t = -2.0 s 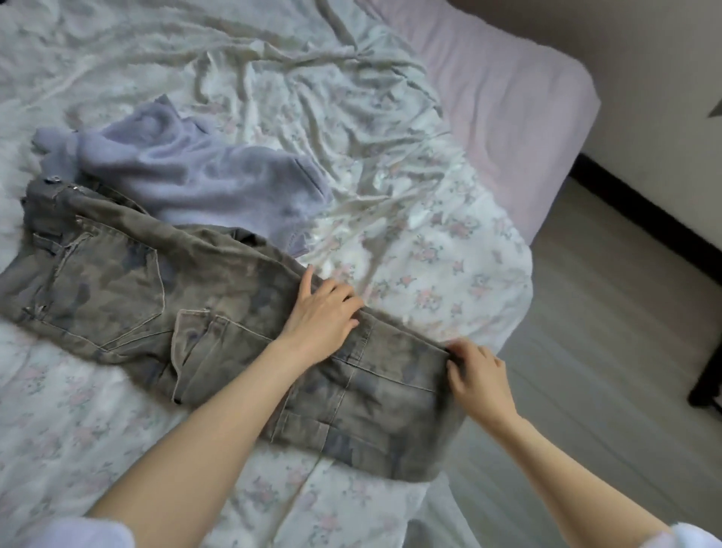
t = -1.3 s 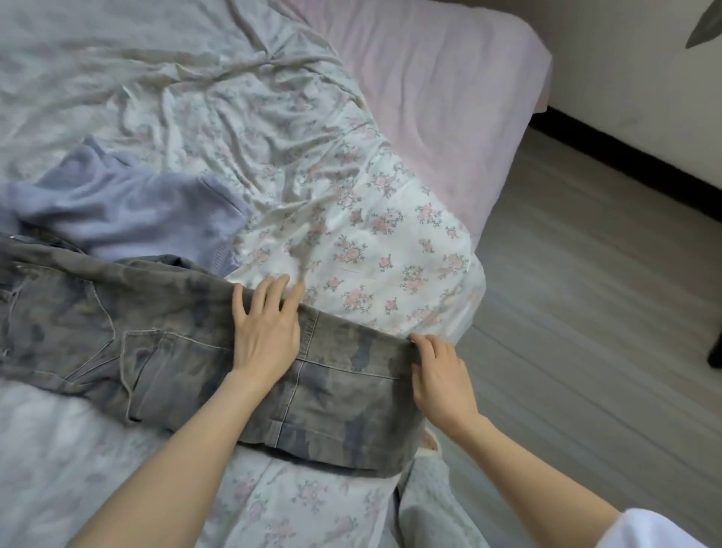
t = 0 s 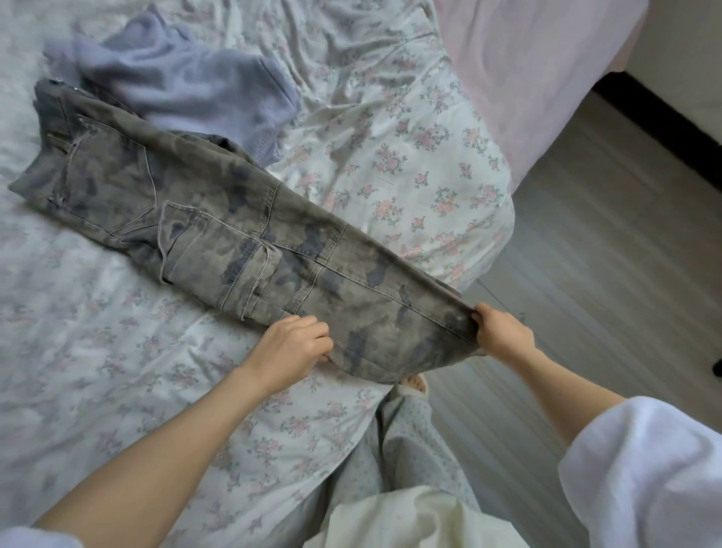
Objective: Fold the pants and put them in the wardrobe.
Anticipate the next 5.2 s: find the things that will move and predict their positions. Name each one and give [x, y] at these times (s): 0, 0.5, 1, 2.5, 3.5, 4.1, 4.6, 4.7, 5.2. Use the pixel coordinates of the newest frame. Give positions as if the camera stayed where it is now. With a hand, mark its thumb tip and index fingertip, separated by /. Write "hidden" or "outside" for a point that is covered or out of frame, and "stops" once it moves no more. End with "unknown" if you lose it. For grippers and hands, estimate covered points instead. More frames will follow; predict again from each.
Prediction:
camouflage cargo pants: [237, 237] [228, 225] [191, 202] [104, 181] [215, 237] [213, 238] [180, 235] [177, 254] [122, 278]
left hand: [312, 370]/[315, 363] [329, 313]/[332, 280] [244, 271]/[244, 238] [0, 155]/outside [180, 265]/[192, 239] [186, 251]/[141, 200] [165, 237]/[168, 215] [168, 247]/[175, 222] [81, 251]/[80, 241]
right hand: [479, 313]/[479, 323] [404, 288]/[394, 258] [284, 236]/[284, 209] [219, 255]/[216, 250] [295, 217]/[310, 198] [243, 251]/[230, 200] [179, 181]/[211, 186] [136, 163]/[190, 192] [134, 186]/[128, 179]

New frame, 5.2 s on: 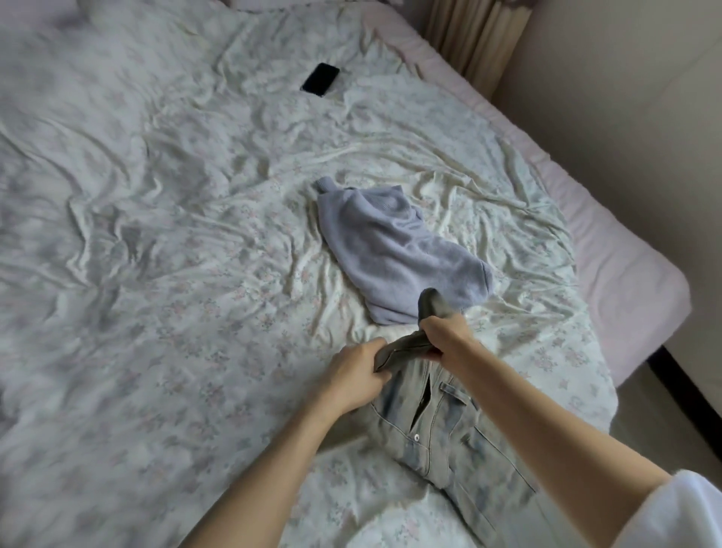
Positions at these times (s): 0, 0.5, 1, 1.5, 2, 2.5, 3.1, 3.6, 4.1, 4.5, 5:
camouflage cargo pants: [426, 407] [324, 352] [408, 371] [407, 401] [406, 411] [411, 416] [395, 416] [306, 408] [358, 413] [364, 422] [358, 418]
left hand: [389, 369]/[386, 359] [255, 305]/[252, 292] [423, 458]/[419, 376] [386, 406]/[367, 361] [364, 390]/[327, 346] [368, 393]/[341, 352] [369, 411]/[356, 375] [282, 380]/[267, 341] [354, 425]/[334, 384] [340, 401]/[295, 366] [323, 397]/[304, 390]
right hand: [422, 332]/[419, 325] [304, 267]/[301, 262] [434, 351]/[433, 357] [418, 389]/[419, 348] [442, 419]/[467, 407] [445, 448]/[472, 411] [398, 386]/[417, 373] [302, 330]/[308, 327] [410, 399]/[415, 408] [402, 424]/[414, 420] [406, 414]/[418, 397]

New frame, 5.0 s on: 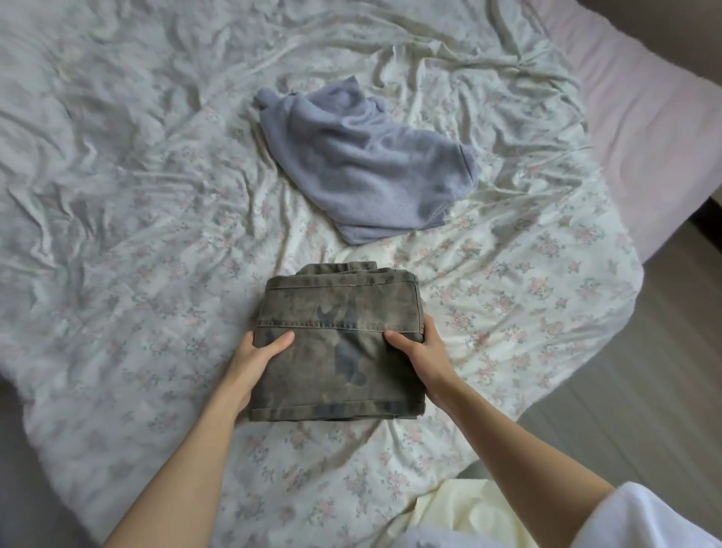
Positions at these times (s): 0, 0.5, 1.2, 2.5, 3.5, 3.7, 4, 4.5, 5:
camouflage cargo pants: [338, 345] [282, 442] hidden hidden hidden hidden hidden hidden hidden
left hand: [296, 330]/[283, 328] [232, 427]/[188, 396] unknown
right hand: [385, 331]/[400, 313] [345, 384]/[365, 299] unknown

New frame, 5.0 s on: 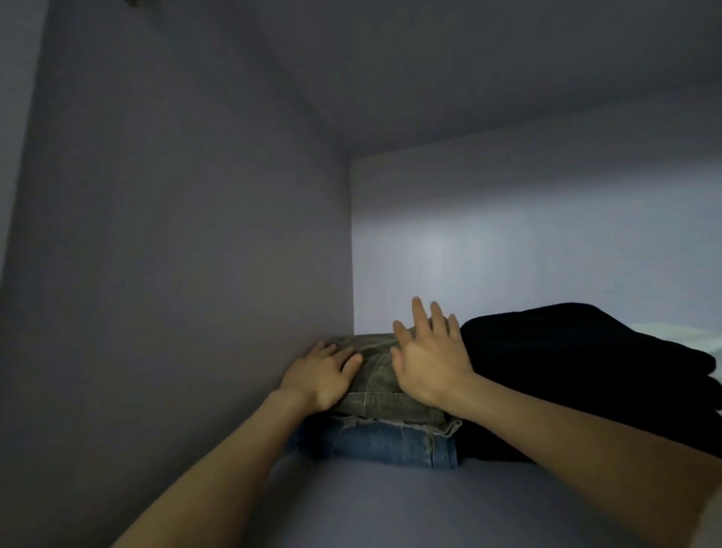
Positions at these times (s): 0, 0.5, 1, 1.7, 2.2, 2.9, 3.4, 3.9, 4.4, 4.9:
camouflage cargo pants: [375, 384] [377, 376] [384, 440] hidden hidden hidden hidden hidden hidden hidden
left hand: [358, 356]/[354, 342] [346, 391]/[336, 365] [317, 517]/[317, 444] unknown
right hand: [394, 346]/[401, 316] [385, 407]/[396, 368] outside/[420, 507] unknown

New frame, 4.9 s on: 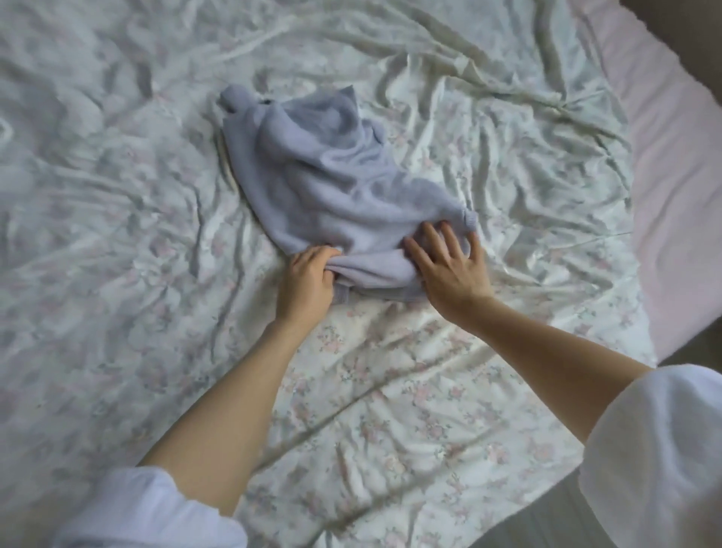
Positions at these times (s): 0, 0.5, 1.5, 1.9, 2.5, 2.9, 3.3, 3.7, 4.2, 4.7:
lavender buttoned sweater: [338, 198] [339, 299] outside [421, 485] [424, 434] [437, 399] [454, 493] hidden hidden outside
left hand: [324, 272]/[333, 259] [320, 364]/[323, 374] outside/[217, 535] [325, 440]/[341, 452] [456, 302]/[430, 279] [353, 233]/[342, 246] unknown
right hand: [421, 278]/[407, 238] [424, 375]/[425, 377] outside/[696, 291] [561, 441]/[558, 397] [538, 443]/[542, 459] [617, 345]/[600, 340] outside unknown

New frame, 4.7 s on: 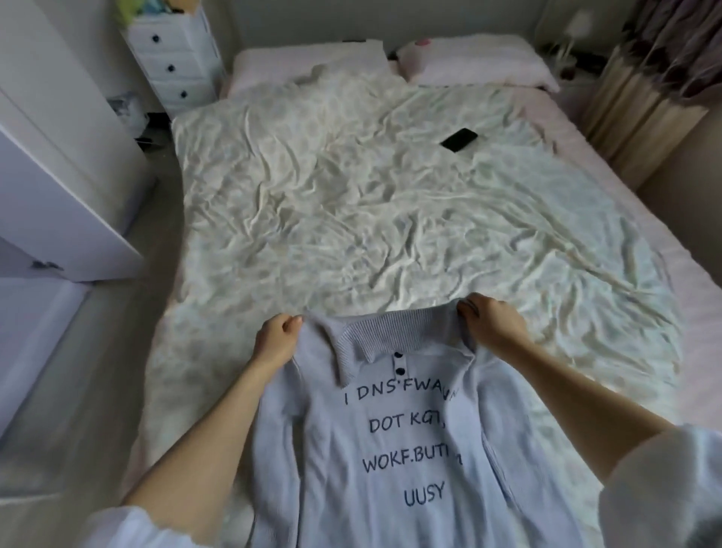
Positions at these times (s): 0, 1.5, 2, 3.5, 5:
lavender buttoned sweater: [400, 429] [391, 417] [408, 403] [471, 379] [398, 430]
left hand: [295, 317]/[294, 336] [433, 385]/[431, 354] [492, 406]/[487, 370] [582, 380]/[576, 371] [380, 425]/[380, 390]
right hand: [464, 296]/[466, 305] [505, 413]/[514, 398] [610, 396]/[608, 396] [708, 433]/[717, 436] [487, 436]/[486, 434]

